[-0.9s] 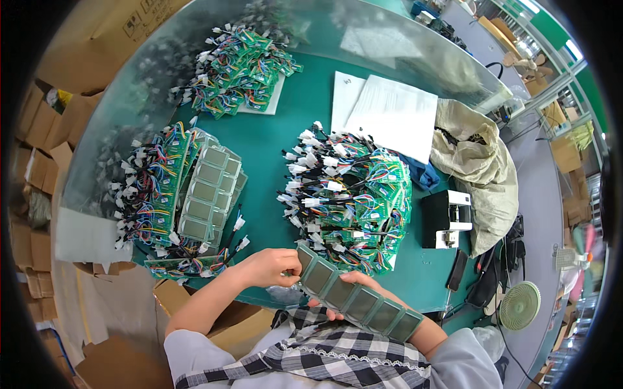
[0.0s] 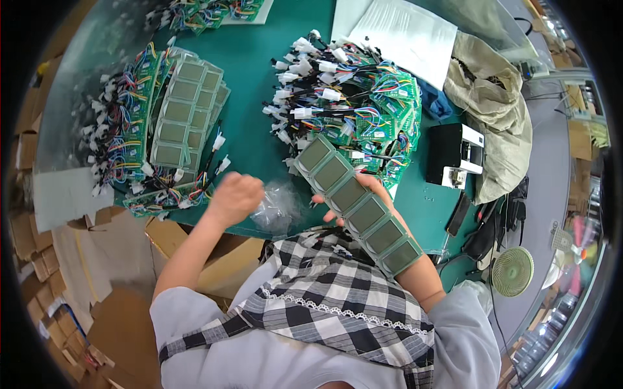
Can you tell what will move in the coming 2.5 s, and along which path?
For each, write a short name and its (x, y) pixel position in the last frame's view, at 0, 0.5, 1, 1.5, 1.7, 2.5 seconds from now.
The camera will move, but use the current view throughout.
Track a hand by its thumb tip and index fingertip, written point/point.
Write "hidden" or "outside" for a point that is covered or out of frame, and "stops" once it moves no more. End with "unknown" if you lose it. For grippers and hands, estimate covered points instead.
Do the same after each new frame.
strip of grey LCD panels: (357, 206) (336, 211) (334, 212) (335, 216) (335, 217) (346, 203)
left hand: (255, 198)/(254, 196) (302, 207)/(293, 193) (296, 204)/(289, 197) (298, 205)/(290, 200) (298, 204)/(293, 198) (268, 209)/(267, 204)
right hand: (357, 177)/(322, 181) (330, 180)/(306, 192) (328, 183)/(303, 201) (329, 186)/(303, 202) (331, 186)/(305, 201) (350, 169)/(319, 175)

